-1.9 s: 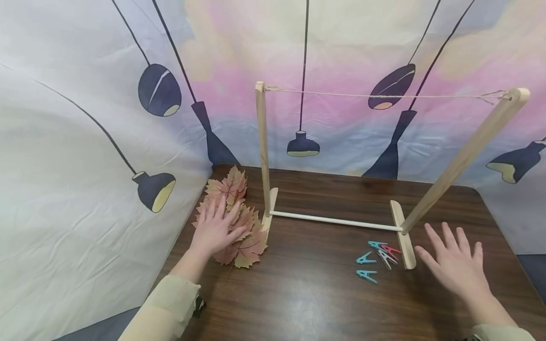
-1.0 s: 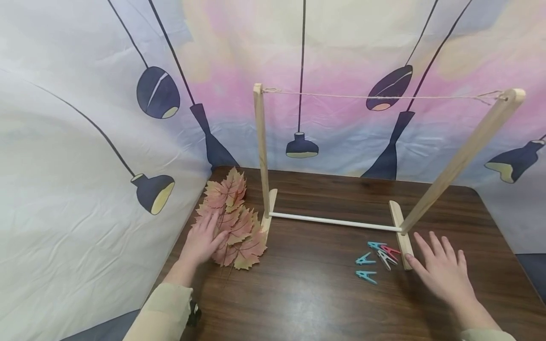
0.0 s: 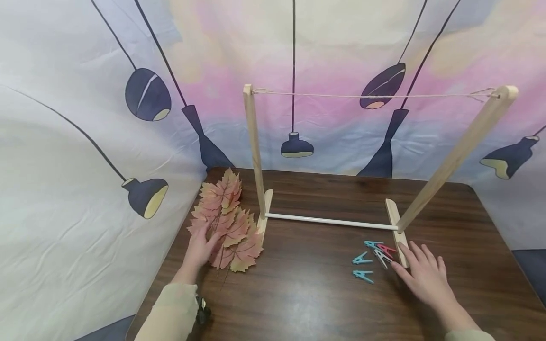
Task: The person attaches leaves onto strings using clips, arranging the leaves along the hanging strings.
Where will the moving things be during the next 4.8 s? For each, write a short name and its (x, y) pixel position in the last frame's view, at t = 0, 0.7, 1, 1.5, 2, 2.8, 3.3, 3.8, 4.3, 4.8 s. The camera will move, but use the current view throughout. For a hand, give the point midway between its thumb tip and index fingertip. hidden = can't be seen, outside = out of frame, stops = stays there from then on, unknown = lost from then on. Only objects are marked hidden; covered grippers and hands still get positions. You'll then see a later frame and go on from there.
orange maple leaf: (211, 201) (211, 201) (211, 201) (211, 201) (212, 199) (209, 198) (208, 196) (213, 198) (217, 221) (216, 225)
left hand: (206, 228) (206, 232) (205, 231) (205, 233) (204, 232) (193, 226) (184, 210) (178, 198) (185, 197) (195, 207)
right hand: (390, 254) (376, 261) (373, 264) (370, 271) (369, 272) (368, 279) stops

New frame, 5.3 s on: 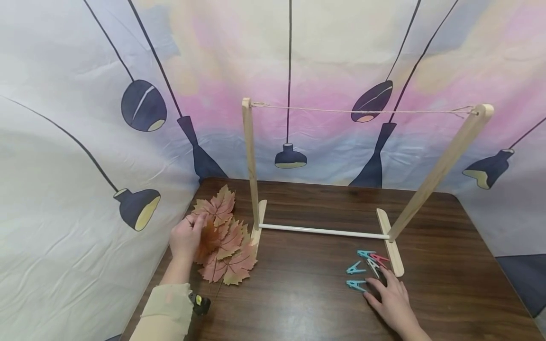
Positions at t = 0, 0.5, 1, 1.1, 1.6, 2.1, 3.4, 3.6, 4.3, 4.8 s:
orange maple leaf: (209, 240) (220, 237) (235, 238) (240, 238) (259, 236) (268, 237) (287, 244) (285, 251) (288, 261) (291, 258)
light blue clothespin: (356, 284) (357, 280) (357, 275) (357, 273) (355, 267) (356, 258) (298, 260) (298, 258) (292, 274) (302, 268)
left hand: (193, 223) (210, 218) (232, 215) (236, 215) (250, 218) (264, 218) (287, 225) (291, 225) (289, 224) (293, 227)
right hand: (360, 290) (361, 283) (361, 277) (360, 273) (356, 268) (356, 258) (293, 240) (291, 243) (284, 257) (293, 255)

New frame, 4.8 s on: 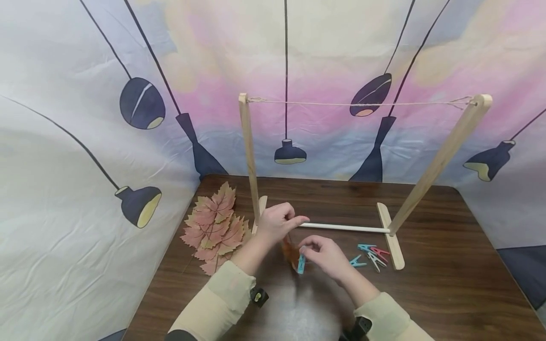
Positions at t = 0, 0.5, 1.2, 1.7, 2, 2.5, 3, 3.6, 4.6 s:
orange maple leaf: (291, 253) (297, 247) (298, 239) (294, 231) (293, 228) (291, 225) (292, 221) (291, 209) (288, 195)
light blue clothespin: (302, 262) (312, 251) (315, 242) (320, 234) (323, 229) (324, 220) (329, 202) (329, 180) (327, 151)
left hand: (292, 222) (288, 219) (287, 212) (286, 203) (284, 199) (284, 195) (287, 191) (287, 176) (287, 157)
right hand: (293, 250) (305, 237) (309, 229) (315, 222) (315, 218) (316, 209) (320, 189) (320, 168) (321, 142)

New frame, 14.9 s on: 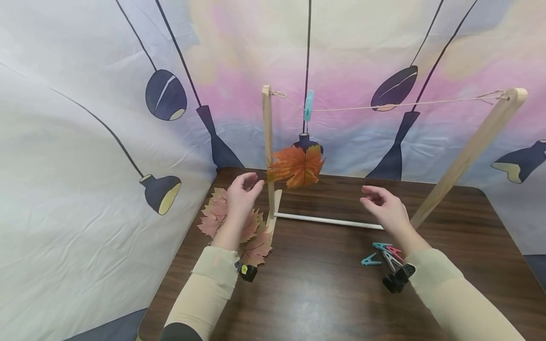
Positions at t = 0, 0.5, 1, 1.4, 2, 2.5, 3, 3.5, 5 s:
left hand: (253, 178) (248, 191) (239, 202) (232, 212) (220, 224) (217, 231) (214, 238) stops
right hand: (355, 193) (360, 211) (367, 226) (370, 238) (367, 253) (367, 258) (366, 260) stops

